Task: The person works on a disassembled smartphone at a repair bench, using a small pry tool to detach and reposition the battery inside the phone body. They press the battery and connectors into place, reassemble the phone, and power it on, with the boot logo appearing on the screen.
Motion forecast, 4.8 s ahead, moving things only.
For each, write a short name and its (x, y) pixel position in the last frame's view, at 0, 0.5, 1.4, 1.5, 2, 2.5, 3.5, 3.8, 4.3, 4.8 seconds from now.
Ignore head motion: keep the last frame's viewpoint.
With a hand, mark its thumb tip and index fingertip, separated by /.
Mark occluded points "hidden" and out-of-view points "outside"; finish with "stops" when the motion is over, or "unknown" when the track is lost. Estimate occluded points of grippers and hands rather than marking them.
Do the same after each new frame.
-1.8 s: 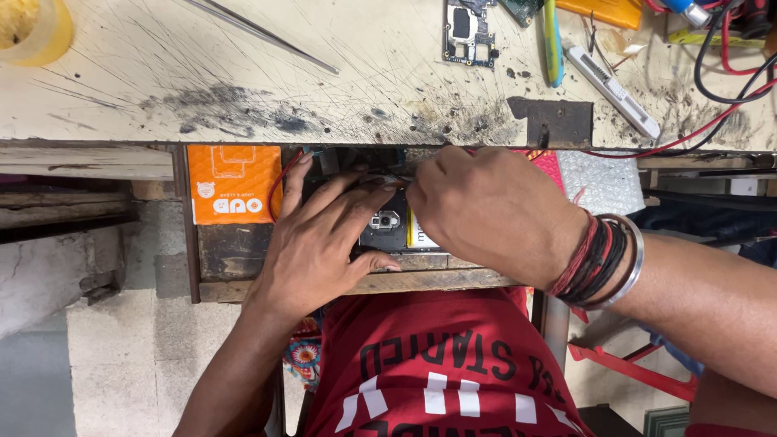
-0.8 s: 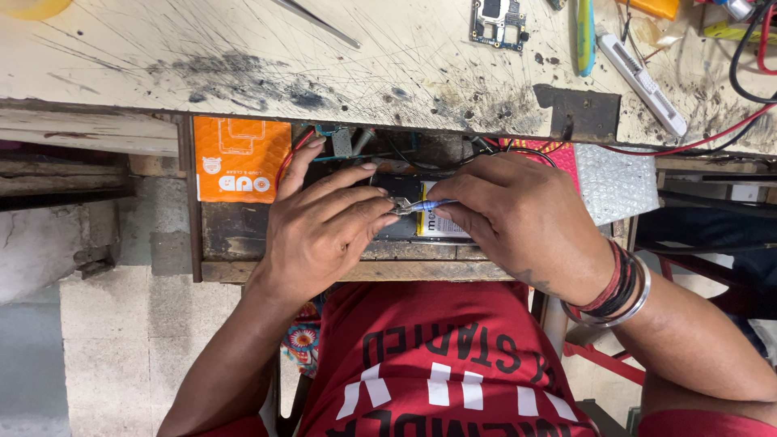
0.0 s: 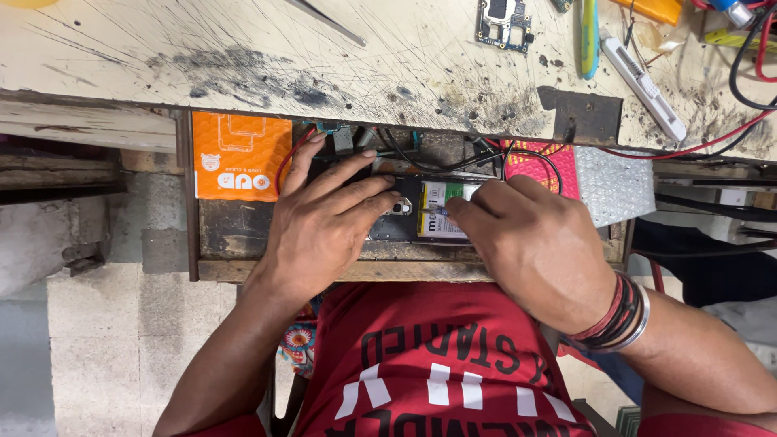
small blue screwdriver: (442, 211) hidden hidden hidden hidden hidden hidden (439, 205) (426, 202) (432, 186)
open smartphone with yellow-edged battery: (425, 212) (410, 193) (410, 213) (405, 213) (402, 214) (401, 212) (419, 209) (427, 211) stops
right hand: (478, 233)/(455, 206) (444, 248)/(452, 232) (457, 212)/(477, 211) (456, 231)/(466, 225) (451, 233)/(453, 222) (456, 241)/(451, 227) (474, 241)/(454, 226) (480, 217)/(453, 197) (442, 210)/(441, 192) (466, 201)/(444, 183)

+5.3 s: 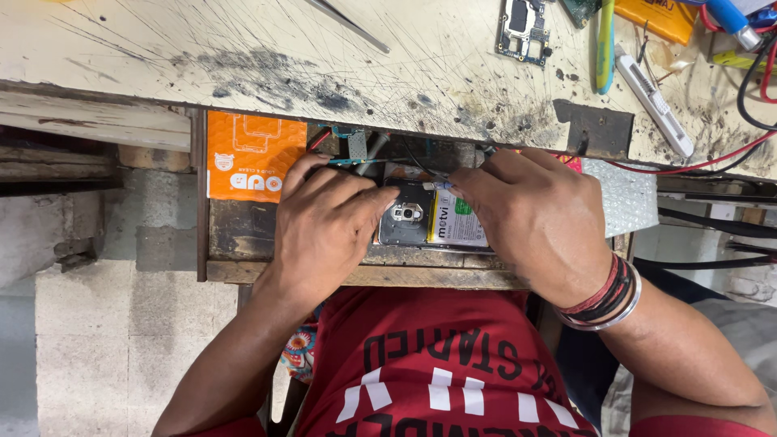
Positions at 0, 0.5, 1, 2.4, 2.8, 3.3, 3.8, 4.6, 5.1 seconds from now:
small blue screwdriver: (446, 186) (430, 185) hidden hidden hidden hidden hidden (432, 189) (416, 182)
open smartphone with yellow-edged battery: (436, 218) (432, 219) (395, 222) (420, 219) (408, 225) (411, 224) (416, 222) (436, 215) (430, 217)
right hand: (471, 193)/(460, 179) (467, 208)/(456, 188) (441, 216)/(448, 202) (448, 192)/(447, 173) (449, 209)/(439, 194) (446, 202)/(442, 187) (457, 213)/(445, 205) (445, 195)/(449, 177) (449, 195)/(433, 181)

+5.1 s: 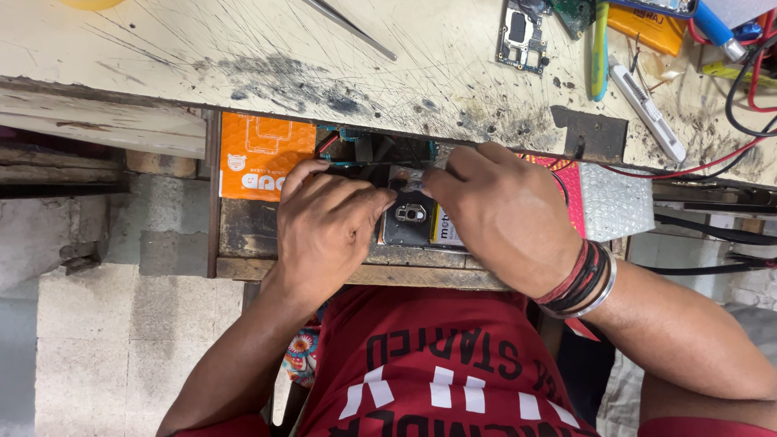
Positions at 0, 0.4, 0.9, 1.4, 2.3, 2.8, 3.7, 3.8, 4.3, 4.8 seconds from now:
open smartphone with yellow-edged battery: (432, 221) (390, 231) (404, 232) (394, 232) hidden hidden hidden hidden hidden (378, 229)
left hand: (381, 200)/(385, 198) (375, 206)/(380, 201) (385, 204)/(385, 203) (383, 204)/(386, 199) (358, 207)/(353, 213) (339, 206)/(331, 210) (335, 205)/(334, 206) (333, 200)/(330, 208) (342, 201)/(337, 212) (359, 194)/(356, 193)
right hand: (450, 199)/(435, 185) (420, 203)/(437, 196) (437, 198)/(437, 190) (432, 197)/(442, 197) (391, 212)/(400, 198) (363, 215)/(375, 202) (368, 204)/(389, 199) (371, 216)/(388, 210) (372, 220)/(389, 211) (413, 211)/(418, 198)

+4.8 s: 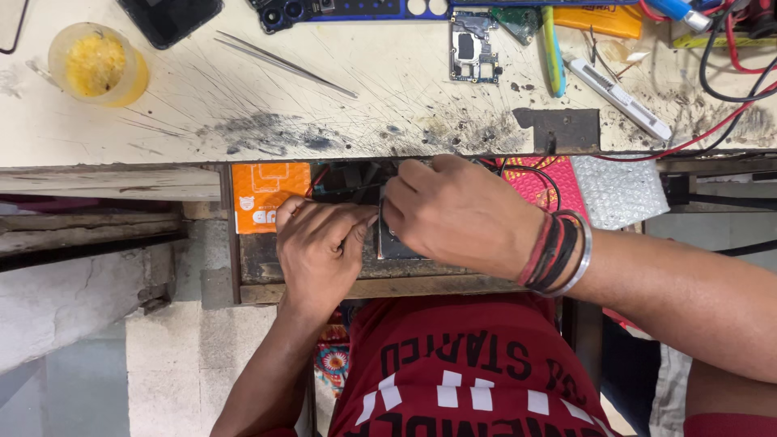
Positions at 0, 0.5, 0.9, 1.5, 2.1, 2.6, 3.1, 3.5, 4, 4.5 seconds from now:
small blue screwdriver: hidden (421, 205) (424, 210) (483, 205) (490, 212) (491, 209) (490, 208) (488, 209) (489, 210) (497, 217)
open smartphone with yellow-edged battery: (393, 244) (430, 231) (426, 232) (439, 226) stops
black phone back cover: (170, 17) (170, 17) (170, 17) (170, 17) (170, 17) (170, 17) (180, 10) (177, 10) outside (196, 26)
left hand: (368, 214)/(365, 214) (371, 209)/(364, 202) (390, 211)/(383, 202) (259, 111)/(269, 107) (193, 61)/(190, 60) (168, 27)/(187, 7) (158, 30)/(158, 1) (186, 60)/(171, 25) (184, 35)/outside (344, 188)/(341, 171)
right hand: (416, 223)/(420, 211) (440, 213)/(425, 195) (436, 218)/(429, 200) (494, 212)/(493, 198) (496, 218)/(496, 205) (498, 216)/(498, 201) (498, 216)/(498, 201) (497, 217)/(495, 203) (496, 219)/(495, 203) (510, 223)/(509, 209)

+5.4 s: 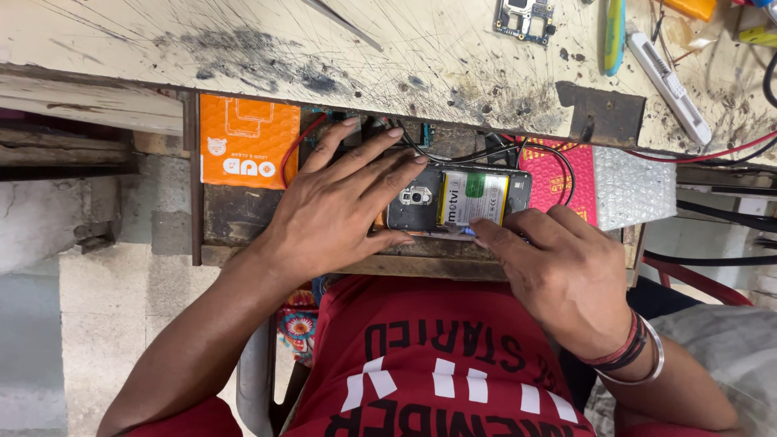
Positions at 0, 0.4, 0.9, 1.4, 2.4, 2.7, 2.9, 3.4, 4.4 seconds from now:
small blue screwdriver: (467, 229) hidden hidden hidden hidden hidden hidden (448, 224) (469, 204)
open smartphone with yellow-edged battery: (459, 200) (457, 199) (453, 195) (450, 189) (449, 185) (447, 187) (449, 192) (457, 197) (454, 201)
left hand: (408, 241)/(417, 157) (405, 238)/(415, 159) (400, 239)/(405, 162) (395, 234)/(400, 157) (396, 229)/(401, 160) (395, 232)/(401, 163) (400, 236)/(409, 169) (417, 246)/(424, 195) (391, 185)/(396, 174)
right hand: (504, 249)/(479, 225) (468, 288)/(458, 258) (450, 253)/(462, 242) (445, 254)/(449, 237) (445, 252)/(453, 234) (437, 253)/(452, 241) (450, 246)/(463, 236) (485, 260)/(460, 233) (494, 223)/(479, 197)

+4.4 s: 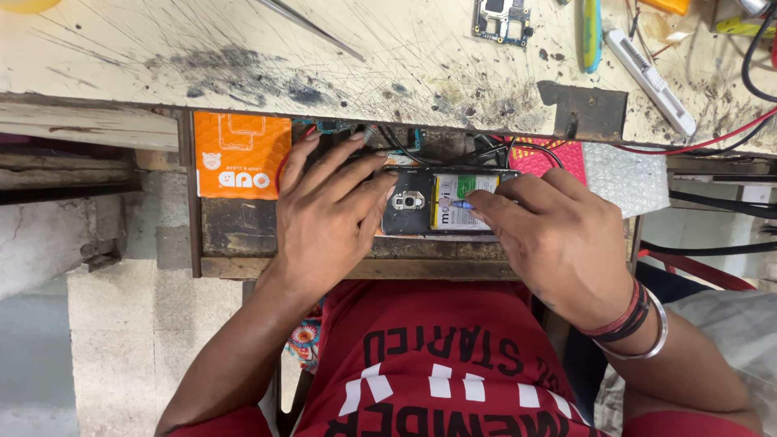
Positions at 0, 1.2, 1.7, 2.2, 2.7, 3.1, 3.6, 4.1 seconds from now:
small blue screwdriver: (464, 205) (441, 212) hidden hidden hidden hidden hidden hidden
open smartphone with yellow-edged battery: (449, 203) (455, 198) (451, 191) (443, 179) stops
right hand: (489, 222)/(473, 198) (477, 239)/(457, 209) (464, 246)/(477, 233) (446, 234)/(453, 219) (449, 243)/(440, 225) (454, 230)/(463, 221) (457, 228)/(464, 215) (460, 224)/(462, 210)

